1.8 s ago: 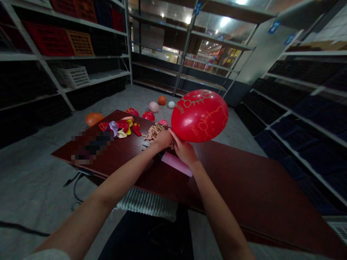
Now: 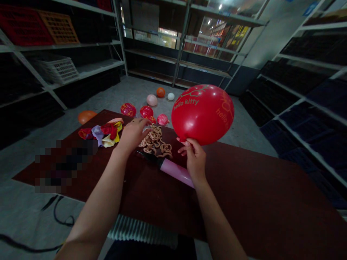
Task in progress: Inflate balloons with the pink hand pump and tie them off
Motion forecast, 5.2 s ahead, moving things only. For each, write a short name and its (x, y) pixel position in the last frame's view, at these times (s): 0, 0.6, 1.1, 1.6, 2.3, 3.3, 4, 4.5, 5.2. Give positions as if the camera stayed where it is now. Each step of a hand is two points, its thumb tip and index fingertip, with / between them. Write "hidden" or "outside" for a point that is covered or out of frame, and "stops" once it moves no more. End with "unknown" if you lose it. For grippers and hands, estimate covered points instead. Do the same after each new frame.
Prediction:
red Hello Kitty balloon: (203, 115) (207, 121) (197, 117) (189, 123) (184, 122) (189, 123) (195, 124) (178, 114) (197, 121)
short beige string: hidden (159, 127) (182, 142) (186, 142) (192, 144) (179, 136) (181, 141) (199, 151) (190, 151)
left hand: (151, 127)/(151, 125) (161, 122)/(160, 127) (183, 143)/(181, 135) (186, 153)/(190, 141) (184, 149)/(190, 147) (178, 132)/(175, 134) (185, 140)/(183, 138) (191, 160)/(198, 158) (182, 149)/(189, 143)
right hand: (186, 142)/(182, 140) (188, 141)/(185, 140) (181, 144)/(176, 144) (180, 146)/(177, 143) (188, 147)/(179, 134) (172, 150)/(169, 148) (176, 148)/(174, 150) (198, 139)/(199, 150) (189, 146)/(188, 157)

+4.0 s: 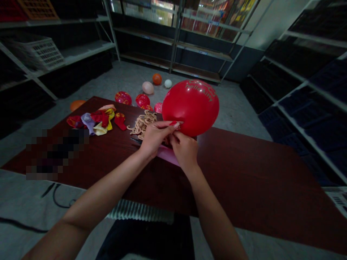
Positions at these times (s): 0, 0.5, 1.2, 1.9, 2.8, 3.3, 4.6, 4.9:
red Hello Kitty balloon: (190, 108) (172, 96) (192, 102) (184, 103) (184, 106) (182, 105) (188, 105) (184, 104)
short beige string: (176, 126) (194, 135) (185, 136) (174, 130) (180, 135) (168, 125) (180, 130) (180, 128)
left hand: (179, 124)/(178, 122) (186, 144)/(193, 142) (177, 134)/(183, 128) (173, 117)/(170, 123) (180, 128)/(179, 128) (170, 114)/(166, 132) (179, 127)/(179, 131) (178, 127)/(177, 129)
right hand: (171, 134)/(169, 136) (193, 124)/(195, 134) (184, 129)/(182, 142) (176, 134)/(174, 126) (175, 136)/(174, 134) (174, 131)/(172, 132) (183, 131)/(179, 128) (180, 128)/(177, 126)

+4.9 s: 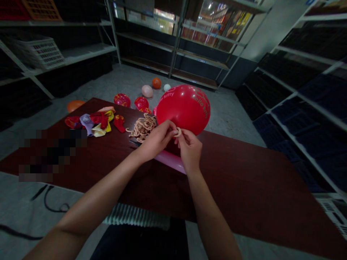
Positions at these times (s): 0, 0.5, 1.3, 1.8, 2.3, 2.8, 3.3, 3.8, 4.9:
red Hello Kitty balloon: (183, 110) (181, 108) (188, 112) (192, 113) (189, 114) (188, 111) (179, 77) (153, 101) (153, 101)
pink hand pump: (169, 160) (169, 160) (169, 160) (169, 160) (169, 160) (169, 160) (169, 160) (169, 160) (161, 163)
short beige string: (178, 132) (178, 134) (173, 127) (170, 128) (165, 129) (160, 129) (169, 123) hidden hidden
left hand: (176, 131)/(176, 133) (177, 133)/(177, 126) (171, 122)/(166, 126) (168, 119)/(164, 120) (160, 111)/(161, 126) (152, 107)/(150, 121) (166, 115)/(170, 125) (151, 95)/(150, 90) (110, 129)/(109, 126)
right hand: (178, 132)/(175, 130) (175, 133)/(173, 137) (175, 133)/(171, 133) (174, 134)/(170, 136) (170, 136)/(165, 138) (167, 138)/(162, 141) (177, 134)/(176, 127) (165, 142)/(163, 140) (162, 149)/(155, 151)

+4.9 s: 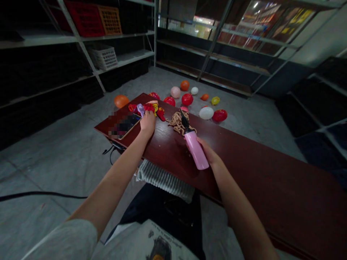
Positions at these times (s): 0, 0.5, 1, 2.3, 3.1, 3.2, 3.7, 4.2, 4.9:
pink hand pump: (195, 147) (204, 144) (206, 143) (202, 149) (201, 148) (201, 148) (202, 150) (200, 148) (204, 136)
yellow printed balloon: (155, 108) (185, 113) (193, 116) (189, 110) (192, 111) (193, 111) (191, 113) (183, 112) (159, 87)
left hand: (154, 117)/(153, 114) (178, 103)/(178, 109) (189, 118)/(187, 114) (186, 112)/(186, 109) (191, 115)/(195, 116) (192, 115)/(196, 116) (192, 117)/(199, 119) (188, 105)/(192, 115) (166, 86)/(171, 99)
right hand: (195, 138)/(187, 139) (207, 134)/(196, 135) (209, 132)/(196, 134) (201, 136)/(188, 140) (201, 136)/(192, 143) (202, 136)/(192, 143) (202, 136)/(193, 144) (192, 148)/(191, 145) (198, 144)/(201, 130)

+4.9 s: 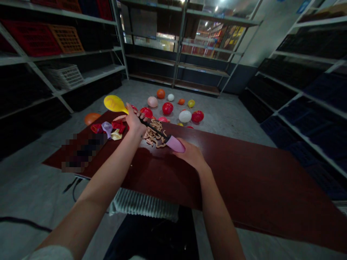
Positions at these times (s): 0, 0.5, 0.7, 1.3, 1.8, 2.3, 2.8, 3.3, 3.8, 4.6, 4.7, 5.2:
pink hand pump: (175, 144) (181, 144) (178, 144) (172, 143) (171, 141) (176, 142) (174, 143) (168, 141) (175, 141) (174, 143) (173, 142) (170, 141)
yellow printed balloon: (114, 103) (118, 118) (121, 117) (127, 118) (119, 115) (115, 116) (136, 113) (127, 116) (104, 114) (132, 117) (132, 117) (116, 114)
left hand: (127, 101)/(135, 113) (130, 113)/(136, 122) (136, 112)/(140, 124) (141, 115)/(149, 126) (131, 112)/(139, 120) (125, 106)/(133, 121) (151, 112)/(152, 129) (145, 116)/(147, 125) (119, 108)/(126, 117) (148, 115)/(154, 127) (147, 115)/(155, 127) (131, 109)/(138, 120)
right hand: (173, 153)/(174, 138) (180, 149)/(182, 139) (178, 150)/(181, 139) (170, 149)/(174, 138) (172, 147)/(175, 135) (176, 147)/(179, 136) (173, 149)/(178, 139) (167, 147)/(172, 136) (174, 146)/(178, 135) (172, 148)/(177, 138) (171, 148)/(176, 138) (171, 147)/(175, 135)

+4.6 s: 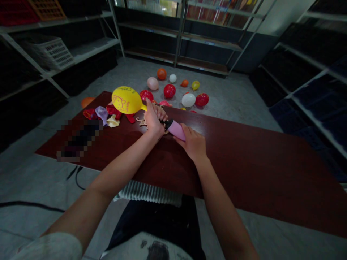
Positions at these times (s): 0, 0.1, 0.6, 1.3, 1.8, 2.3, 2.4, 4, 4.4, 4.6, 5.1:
pink hand pump: (177, 130) (176, 129) (173, 128) (180, 131) (173, 129) (180, 129) (183, 128) (179, 128) (185, 130) (180, 131) (174, 128)
yellow printed balloon: (127, 100) (127, 100) (108, 97) (104, 93) (121, 98) (97, 99) (88, 97) (89, 101) (90, 97) (101, 95) (113, 97)
left hand: (146, 98)/(154, 112) (146, 97)/(155, 112) (126, 90)/(135, 104) (126, 89)/(135, 104) (142, 95)/(151, 110) (117, 91)/(127, 103) (112, 88)/(121, 100) (112, 96)/(121, 105) (119, 93)/(129, 104) (131, 94)/(140, 108) (141, 98)/(146, 109)
right hand: (175, 136)/(180, 125) (174, 136)/(179, 124) (174, 134)/(179, 121) (178, 137)/(183, 126) (170, 137)/(177, 123) (180, 134)/(184, 121) (182, 133)/(186, 121) (179, 135)/(182, 121) (182, 136)/(187, 124) (177, 137)/(182, 124) (173, 136)/(178, 122)

